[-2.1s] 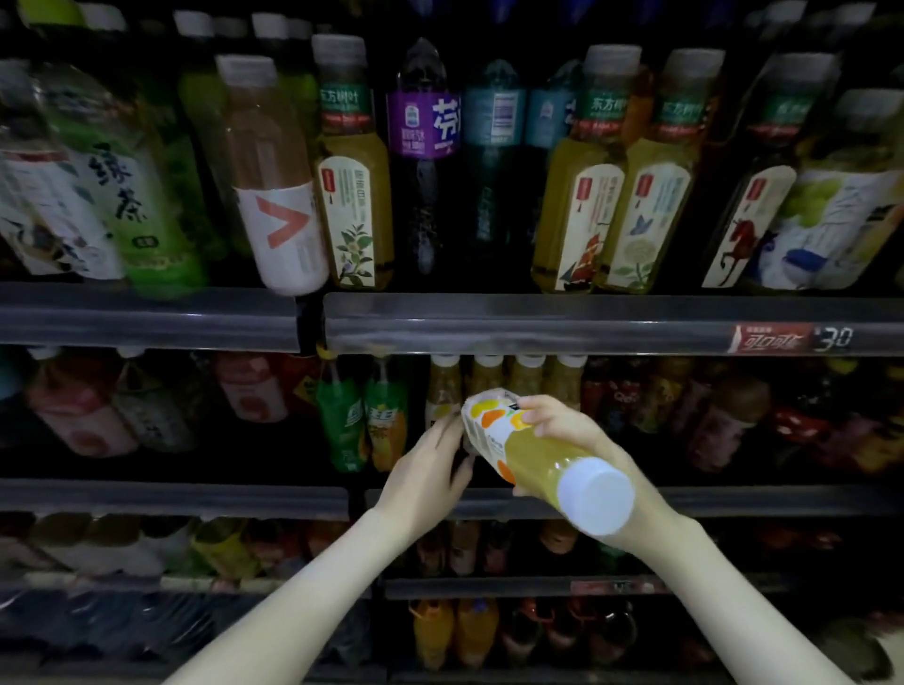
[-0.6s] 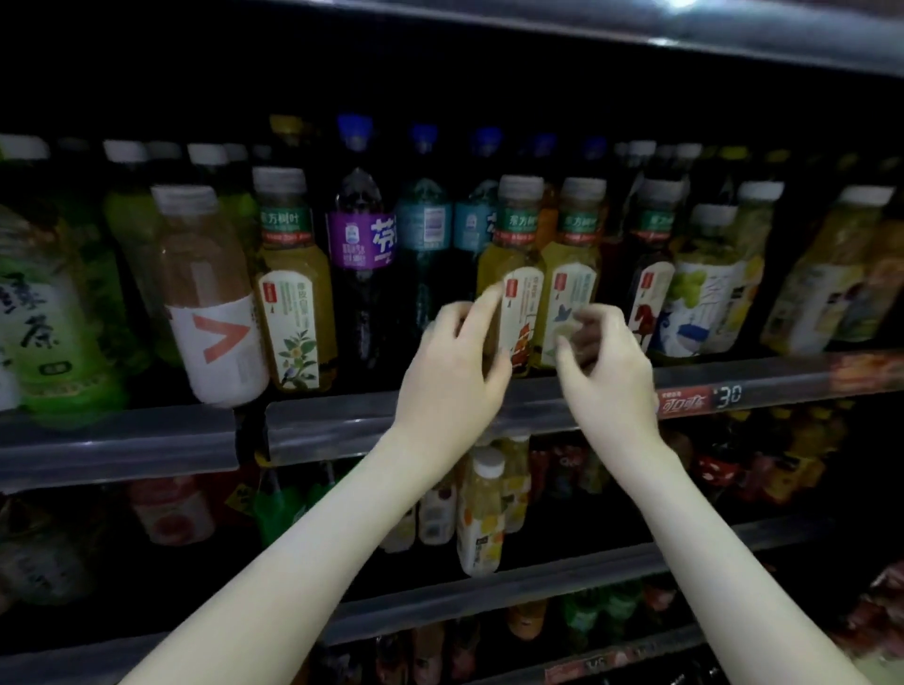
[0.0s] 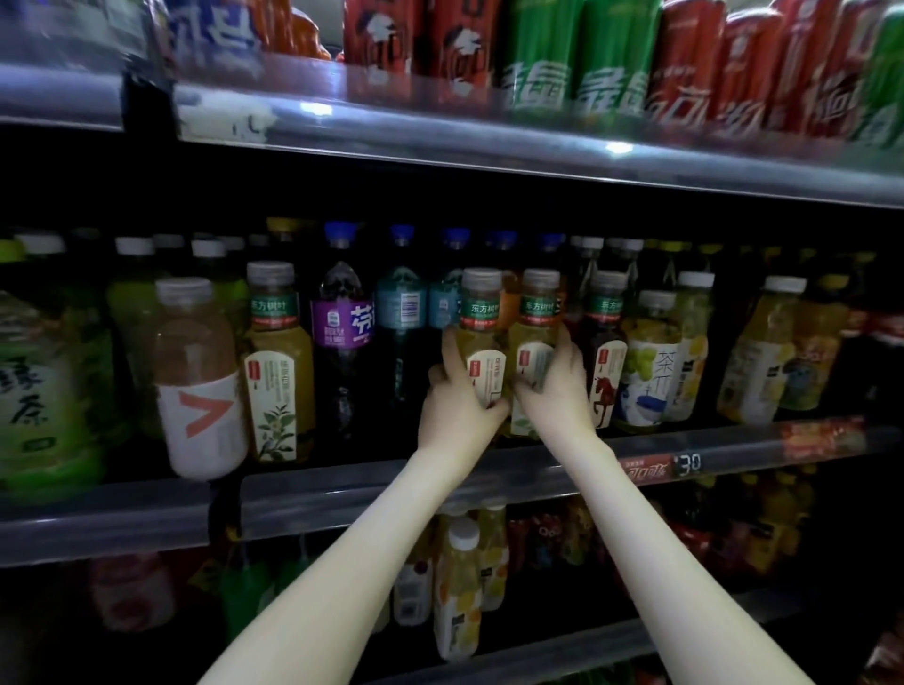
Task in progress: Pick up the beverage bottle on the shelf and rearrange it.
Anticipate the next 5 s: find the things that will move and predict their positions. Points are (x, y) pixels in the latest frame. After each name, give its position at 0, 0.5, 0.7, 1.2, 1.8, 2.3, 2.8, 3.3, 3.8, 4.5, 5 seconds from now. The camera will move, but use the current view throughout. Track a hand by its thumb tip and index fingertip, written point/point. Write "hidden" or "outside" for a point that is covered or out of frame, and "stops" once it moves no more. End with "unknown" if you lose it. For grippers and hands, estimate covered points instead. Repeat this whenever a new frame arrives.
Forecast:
oolong tea bottle with ship label: (482, 353) (408, 356) (320, 464) outside hidden hidden hidden hidden hidden hidden hidden
green tea bottle with flower label: (534, 350) (547, 355) (504, 421) outside hidden hidden hidden hidden hidden hidden hidden
left hand: (506, 394)/(446, 319) (469, 407)/(373, 320) (390, 520)/(274, 415) outside unknown
right hand: (514, 375)/(555, 320) (499, 391)/(569, 336) (454, 485)/(498, 389) outside unknown

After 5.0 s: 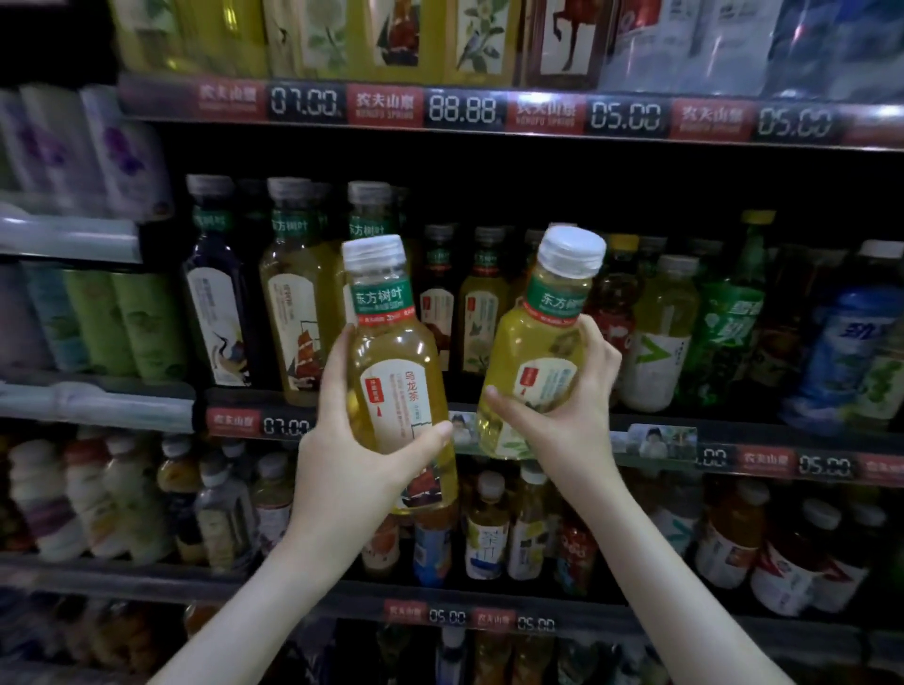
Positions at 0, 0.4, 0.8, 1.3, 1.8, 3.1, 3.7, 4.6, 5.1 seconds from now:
oolong tea bottle with ship label: (397, 384) (339, 361) (358, 354) (403, 359) (595, 347) (759, 368) (695, 362) (748, 374) (836, 406)
green tea bottle with flower label: (538, 350) (484, 316) (477, 318) (486, 317) stops
orange drink bottle with white cap: (528, 275) (528, 275) (528, 275) (528, 275) (528, 275) (593, 364) (524, 330) (550, 320) (550, 323)
left hand: (448, 437)/(356, 325) (399, 408)/(294, 308) (408, 403)/(316, 304) (449, 402)/(370, 297) (583, 415)/(557, 306) (598, 393)/(568, 325) (563, 365)/(497, 316) (579, 323)/(520, 299) (654, 368)/(681, 311)
right hand: (481, 391)/(561, 317) (445, 345)/(511, 296) (447, 360)/(504, 285) (469, 331)/(489, 297) (535, 387)/(574, 335) (701, 388)/(759, 348) (643, 380)/(693, 345) (699, 382)/(758, 346) (779, 409)/(850, 374)

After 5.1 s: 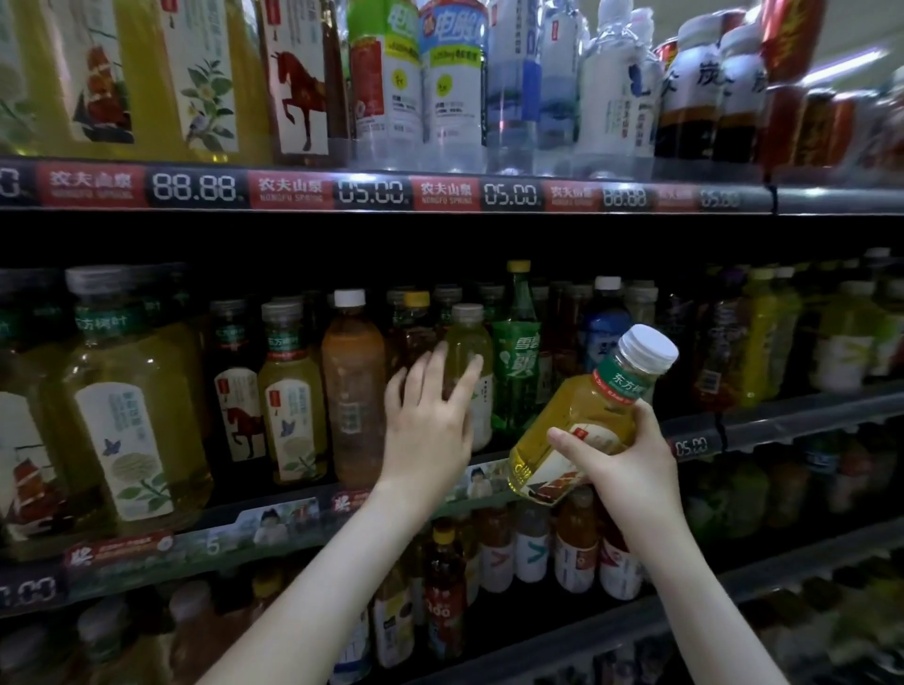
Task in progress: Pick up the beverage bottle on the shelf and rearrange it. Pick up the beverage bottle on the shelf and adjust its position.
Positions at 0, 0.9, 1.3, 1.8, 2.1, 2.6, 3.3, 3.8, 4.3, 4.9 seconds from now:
oolong tea bottle with ship label: (586, 421) (627, 405) (629, 383) (585, 396) (567, 390) (506, 377) (451, 370) (459, 401) stops
orange drink bottle with white cap: (355, 388) (355, 388) (355, 388) (355, 388) (355, 388) (355, 388) (355, 388) (348, 390) (377, 416) outside
lime vitamin water bottle with green V: (470, 370) (478, 364) (498, 400) (462, 422) (445, 409) (339, 413) (291, 447) (245, 460) outside outside
left hand: (460, 412)/(468, 356) (488, 360)/(477, 307) (521, 413)/(458, 366) (486, 437)/(420, 398) (455, 413)/(400, 382) (325, 382)/(292, 369) (312, 400)/(236, 333) (307, 428)/(261, 380) (270, 658)/(227, 597) outside
right hand: (549, 433)/(595, 390) (601, 422)/(629, 379) (595, 411)/(625, 370) (552, 428)/(582, 387) (538, 407)/(569, 371) (477, 399)/(525, 343) (429, 362)/(470, 300) (319, 323)/(341, 299) (375, 396)/(400, 355) outside

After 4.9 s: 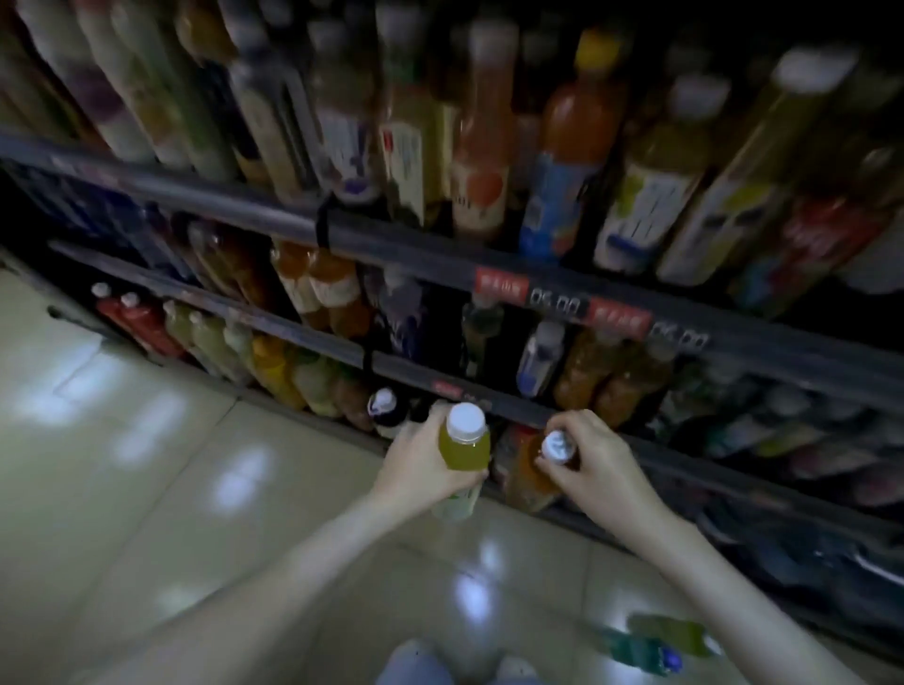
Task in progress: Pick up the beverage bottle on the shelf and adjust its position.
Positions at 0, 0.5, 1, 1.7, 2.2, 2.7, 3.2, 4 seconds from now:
orange drink bottle with white cap: (537, 466) (498, 536) (494, 532) (501, 544) (501, 544) hidden hidden hidden
lime vitamin water bottle with green V: (462, 458) (454, 522) (444, 535) (427, 544) (427, 544) hidden hidden hidden
left hand: (491, 469)/(463, 413) (455, 536)/(444, 505) (446, 545)/(449, 520) (474, 421)/(477, 405) outside unknown
right hand: (539, 464)/(545, 440) (504, 538)/(501, 530) (502, 538)/(502, 522) (484, 435)/(479, 415) outside unknown

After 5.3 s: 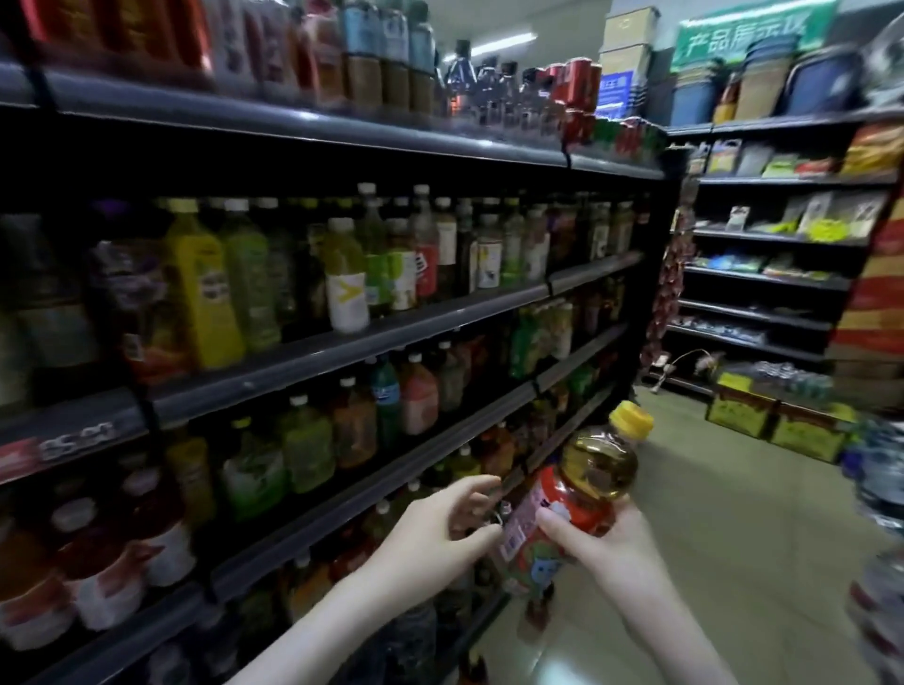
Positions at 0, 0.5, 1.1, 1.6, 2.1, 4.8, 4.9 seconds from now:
yellow juice bottle with white cap: hidden (563, 330) (563, 330) (567, 322) (560, 325) hidden (591, 300)
red Qoo bottle with yellow cap: (569, 501) (659, 369) (672, 319) (619, 313) (579, 319) (597, 298) (597, 298)
left hand: (506, 525)/(507, 475) (620, 372)/(620, 355) (660, 331)/(651, 319) (582, 327)/(558, 320) (571, 328)/(549, 326) unknown
right hand: (530, 524)/(552, 496) (635, 375)/(649, 361) (662, 323)/(665, 315) (614, 319)/(618, 304) (582, 324)/(577, 316) unknown

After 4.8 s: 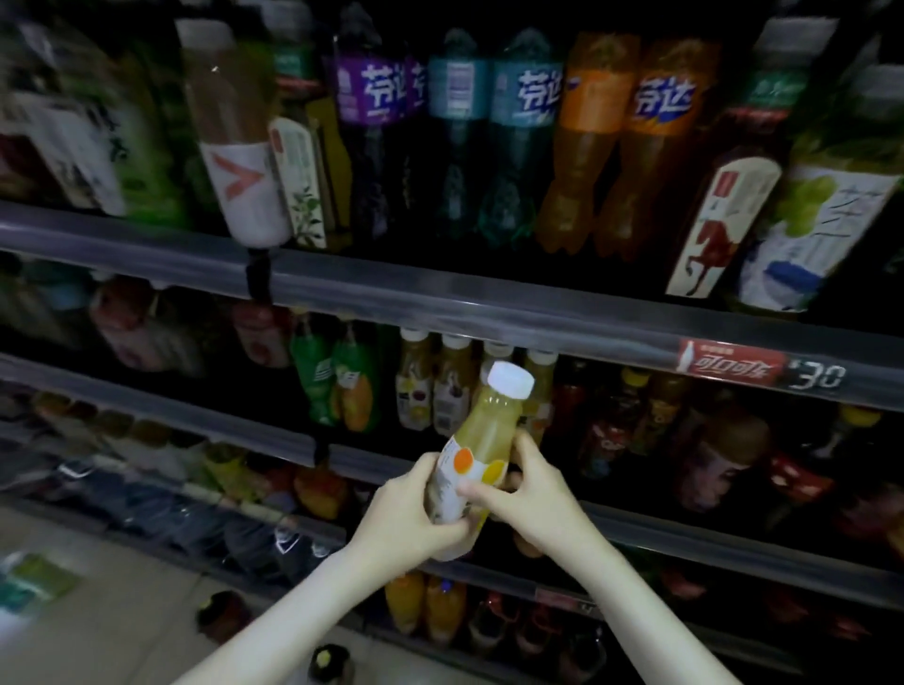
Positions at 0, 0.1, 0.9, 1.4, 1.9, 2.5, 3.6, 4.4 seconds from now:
yellow juice bottle with white cap: hidden (479, 399) (479, 399) (493, 418) (482, 413) (483, 398) (483, 398) (443, 409)
yellow juice bottle with white cap: hidden hidden (560, 468) (566, 443) (523, 423) (506, 401) stops
yellow juice bottle with white cap: outside outside outside outside outside outside (566, 423) (532, 426)

